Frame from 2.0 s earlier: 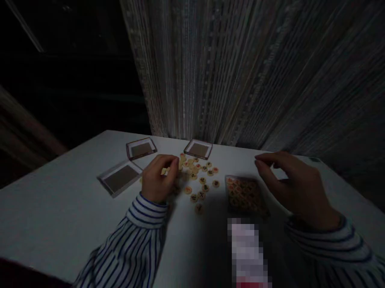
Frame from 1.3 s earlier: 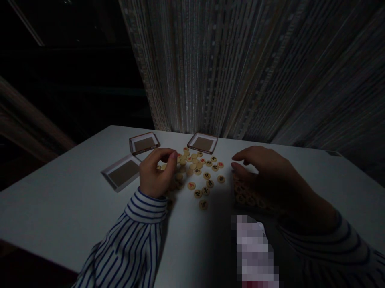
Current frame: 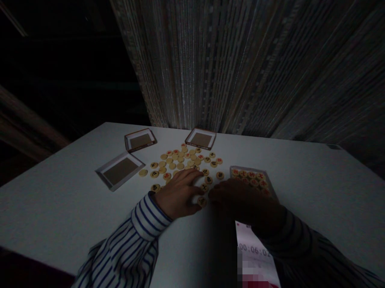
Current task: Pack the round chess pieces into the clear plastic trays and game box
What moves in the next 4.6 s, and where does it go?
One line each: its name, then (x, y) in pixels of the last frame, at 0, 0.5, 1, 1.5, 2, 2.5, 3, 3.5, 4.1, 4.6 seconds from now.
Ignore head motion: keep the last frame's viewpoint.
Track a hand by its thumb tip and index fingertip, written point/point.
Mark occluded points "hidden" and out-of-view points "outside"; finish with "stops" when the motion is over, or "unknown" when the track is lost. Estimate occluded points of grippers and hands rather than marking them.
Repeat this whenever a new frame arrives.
round wooden chess piece with black character: (202, 202) (202, 200) (203, 186) (205, 179) (209, 177) (209, 177) (210, 176) (227, 174) (252, 171) (256, 179)
left hand: (199, 207)/(205, 196) (201, 206)/(205, 198) (202, 189)/(204, 179) (204, 185)/(206, 174) (204, 184)/(207, 173) (205, 185)/(208, 173) (207, 177)/(207, 172) (209, 165)/(210, 165) (226, 176)/(226, 171) (231, 187)/(236, 184)
right hand: (217, 200)/(214, 203) (218, 199)/(214, 200) (214, 184)/(212, 188) (212, 180)/(208, 180) (217, 176)/(210, 177) (218, 184)/(208, 174) (214, 186)/(206, 172) (228, 182)/(224, 169) (254, 178)/(248, 166) (259, 184)/(252, 175)

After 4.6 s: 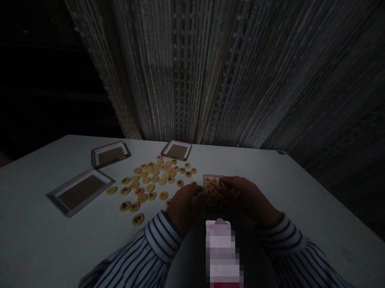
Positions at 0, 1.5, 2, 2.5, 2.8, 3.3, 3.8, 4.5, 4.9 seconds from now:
left hand: (200, 196)/(205, 193) (201, 197)/(205, 193) (200, 197)/(204, 193) (200, 198)/(204, 192) (200, 197)/(204, 192) (201, 198)/(204, 193) (200, 197)/(204, 193) (201, 202)/(204, 201) (196, 200)/(205, 200)
right hand: (224, 191)/(219, 182) (221, 195)/(215, 194) unknown

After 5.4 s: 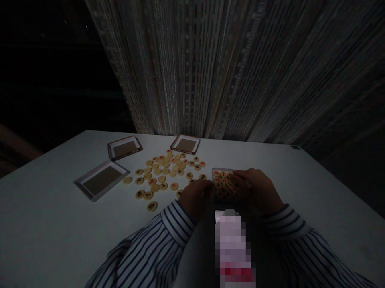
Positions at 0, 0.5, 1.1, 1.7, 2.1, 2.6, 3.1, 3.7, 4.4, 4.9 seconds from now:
round wooden chess piece with black character: (164, 186) (164, 186) (164, 186) (164, 186) (164, 186) (164, 186) (164, 186) (163, 182) (164, 177) (170, 181)
left hand: (209, 189)/(214, 187) (207, 183)/(205, 192) (152, 164)/(154, 164) (136, 165)/(141, 164) (144, 171)/(145, 172) (160, 189)/(160, 182) (163, 190)/(160, 186) (161, 186)/(161, 178) (162, 182)/(161, 174) (169, 186)/(168, 180)
right hand: (236, 178)/(232, 175) (237, 178)/(232, 175) (236, 177)/(233, 175) (187, 156)/(181, 148) (184, 166)/(180, 163) (183, 173)/(181, 170) (183, 174)/(180, 170) (184, 173)/(180, 171) (185, 175)/(181, 171) (209, 174)/(202, 169)

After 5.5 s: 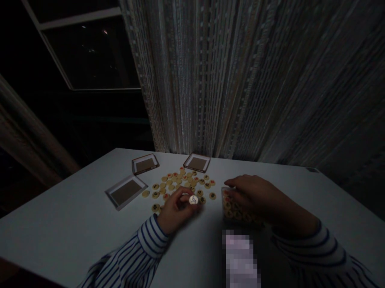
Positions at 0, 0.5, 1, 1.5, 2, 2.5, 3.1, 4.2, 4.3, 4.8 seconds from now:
round wooden chess piece with black character: (193, 200) (218, 192) (227, 188) (223, 194) (226, 194) (226, 196) (227, 195) (236, 195) (239, 195) (245, 201)
left hand: (198, 205)/(193, 198) (228, 198)/(216, 189) (236, 192)/(224, 186) (228, 193)/(221, 192) (226, 194)/(223, 194) (224, 194)/(225, 191) (225, 194)/(223, 192) (224, 195)/(224, 196) (225, 197)/(224, 197) (227, 202)/(228, 202)
right hand: (231, 191)/(224, 184) (243, 192)/(234, 182) (247, 193)/(238, 184) (237, 194)/(229, 190) (233, 199)/(226, 194) (231, 199)/(226, 194) (228, 200)/(224, 194) (241, 199)/(235, 195) (244, 199)/(239, 196) (251, 203)/(247, 203)

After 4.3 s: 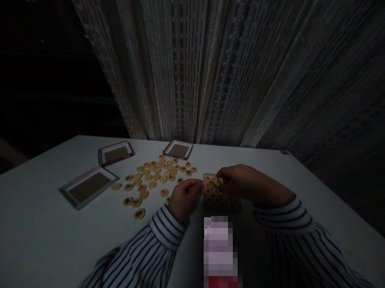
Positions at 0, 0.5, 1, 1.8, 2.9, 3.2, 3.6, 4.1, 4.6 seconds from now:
right hand: (224, 184)/(219, 182) (230, 188)/(227, 188) (231, 191)/(229, 192) (230, 192)/(227, 193) (231, 191)/(228, 195) (230, 188)/(226, 191) (228, 190)/(220, 190) (227, 190)/(221, 191) (228, 190)/(218, 189)

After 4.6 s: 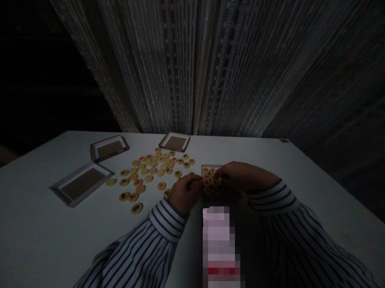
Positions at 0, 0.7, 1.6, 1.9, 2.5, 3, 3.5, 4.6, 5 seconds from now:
left hand: (202, 182)/(203, 181) (201, 181)/(200, 182) (182, 167)/(182, 169) (197, 182)/(197, 187) (207, 204)/(204, 207) (209, 212)/(213, 208) (209, 214)/(211, 206) (142, 199)/(143, 198) (109, 169)/(115, 166)
right hand: (226, 180)/(217, 180) (226, 160)/(221, 160) (239, 147)/(230, 138) (223, 175)/(218, 167) (215, 189)/(216, 196) (215, 189)/(210, 184) (214, 189)/(210, 184) (195, 184)/(192, 178) (156, 171)/(156, 169)

